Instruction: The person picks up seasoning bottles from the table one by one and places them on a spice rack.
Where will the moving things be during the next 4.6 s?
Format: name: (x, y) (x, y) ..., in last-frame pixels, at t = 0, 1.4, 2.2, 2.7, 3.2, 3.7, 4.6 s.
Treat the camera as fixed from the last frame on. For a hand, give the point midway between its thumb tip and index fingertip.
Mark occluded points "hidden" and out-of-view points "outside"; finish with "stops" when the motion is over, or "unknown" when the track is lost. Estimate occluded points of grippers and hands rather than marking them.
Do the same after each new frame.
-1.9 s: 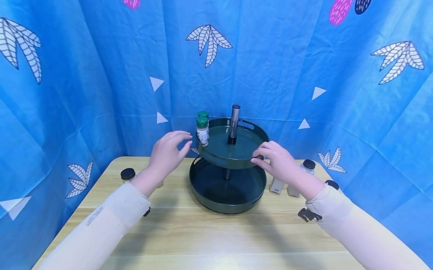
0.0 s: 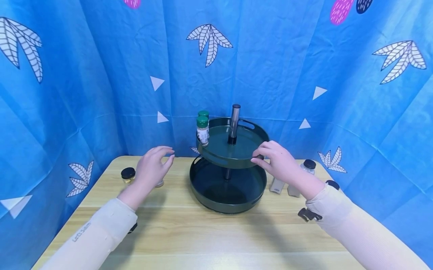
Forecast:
left hand: (170, 154) (158, 162) (156, 165) stops

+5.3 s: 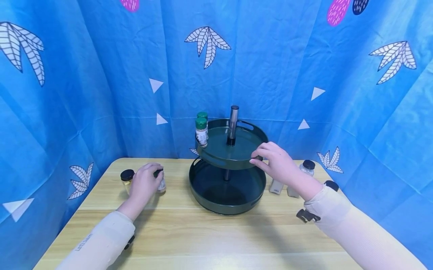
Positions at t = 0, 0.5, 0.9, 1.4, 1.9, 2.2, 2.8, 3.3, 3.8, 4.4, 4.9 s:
small green-capped seasoning bottle: (160, 181) (162, 180) (164, 178) (167, 175) (171, 172) (174, 169) (177, 162) (179, 160) (181, 153) (187, 147) (191, 141)
left hand: (159, 169) (161, 167) (163, 166) (166, 163) (170, 160) (174, 158) (179, 151) (182, 149) (184, 143) (190, 139) (193, 131)

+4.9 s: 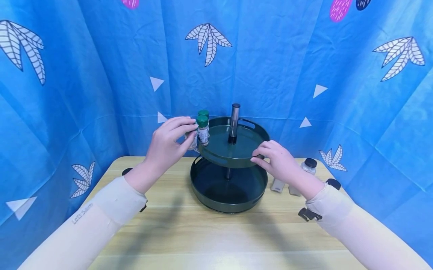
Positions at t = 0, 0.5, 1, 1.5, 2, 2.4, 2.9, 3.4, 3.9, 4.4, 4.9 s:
small green-capped seasoning bottle: (192, 140) (196, 136) (202, 133) (207, 132) (207, 135) stops
left hand: (193, 130) (198, 123) (204, 119) (209, 118) (208, 122) (208, 125) (208, 127) (207, 126) (205, 128) (199, 132) (197, 139)

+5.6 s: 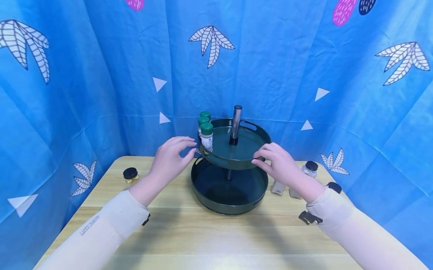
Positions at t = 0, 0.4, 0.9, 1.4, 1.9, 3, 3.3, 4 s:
left hand: (193, 148) (188, 152) (182, 157) (175, 161) (167, 164) (146, 169) (143, 170) (135, 171)

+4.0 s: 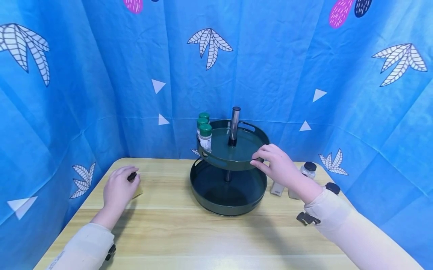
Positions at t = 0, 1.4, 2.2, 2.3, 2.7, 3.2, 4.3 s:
black-capped jar of yellow seasoning: (135, 184) (136, 184) (136, 186) (136, 186) (139, 187) (141, 189) (147, 187)
left hand: (134, 173) (131, 174) (131, 175) (131, 175) (134, 175) (138, 176) (145, 174)

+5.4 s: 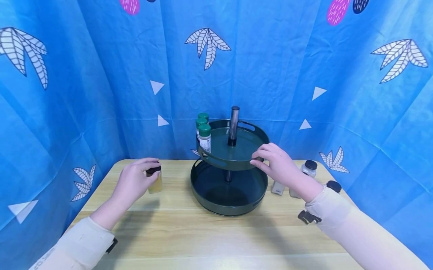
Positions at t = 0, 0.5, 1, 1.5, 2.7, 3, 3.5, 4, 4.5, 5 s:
black-capped jar of yellow seasoning: (155, 181) (160, 177) (166, 173) (174, 167) (195, 151) (200, 147) (210, 141) (213, 138) (216, 138) (216, 144)
left hand: (155, 169) (161, 165) (167, 160) (175, 154) (197, 134) (202, 128) (213, 123) (216, 120) (219, 121) (220, 129)

